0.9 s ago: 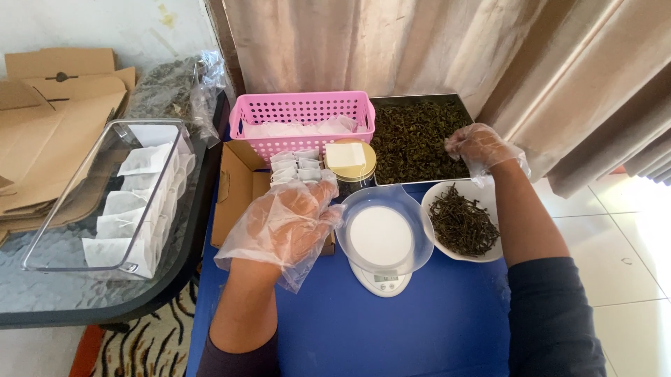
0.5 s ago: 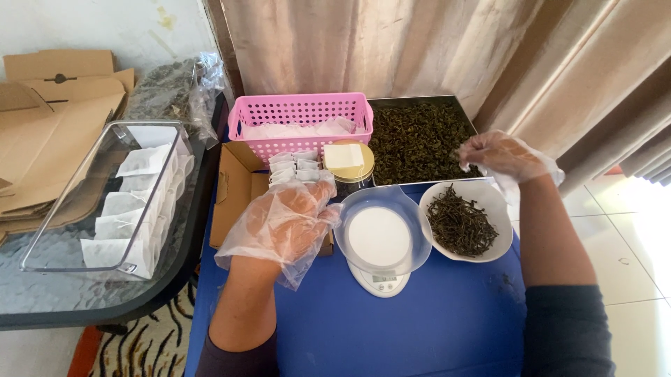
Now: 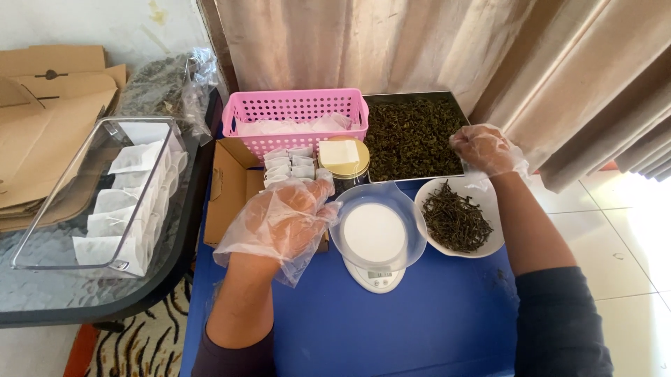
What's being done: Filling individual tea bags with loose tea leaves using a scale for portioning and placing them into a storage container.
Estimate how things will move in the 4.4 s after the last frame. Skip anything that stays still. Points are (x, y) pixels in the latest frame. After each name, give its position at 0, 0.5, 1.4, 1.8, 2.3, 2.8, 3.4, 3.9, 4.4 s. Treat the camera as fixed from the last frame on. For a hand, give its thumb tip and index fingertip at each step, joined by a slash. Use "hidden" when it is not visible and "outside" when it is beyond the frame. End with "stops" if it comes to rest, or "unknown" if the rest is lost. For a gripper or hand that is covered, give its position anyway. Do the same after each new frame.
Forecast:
empty white tea bag: (339, 153) (339, 153) (350, 171) (348, 173) (351, 172) (349, 178) (358, 187) stops
left hand: (289, 195)/(298, 187) (329, 193)/(336, 192) (332, 186)/(332, 182) (333, 169)/(332, 165) (333, 172)/(337, 168) (340, 175)/(344, 169) (343, 184)/(348, 176) (359, 178)/(357, 159) (343, 185)/(344, 180)
right hand: (455, 145)/(464, 149) (467, 157)/(442, 159) (370, 170)/(367, 163) (355, 175)/(355, 169) (360, 177)/(365, 178) (363, 175)/(363, 179) (356, 198)/(356, 199) (359, 186)/(352, 178) (364, 192)/(359, 193)

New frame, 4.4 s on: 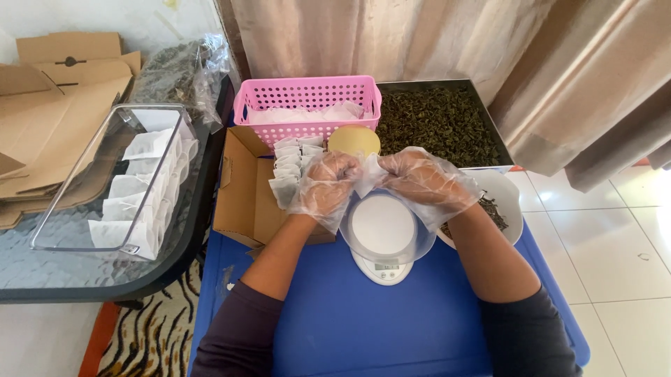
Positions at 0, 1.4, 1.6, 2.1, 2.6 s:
right hand: (375, 180)/(370, 181) (454, 127)/(456, 122) (469, 137)/(468, 133) (441, 137)/(442, 130) (427, 127)/(425, 128)

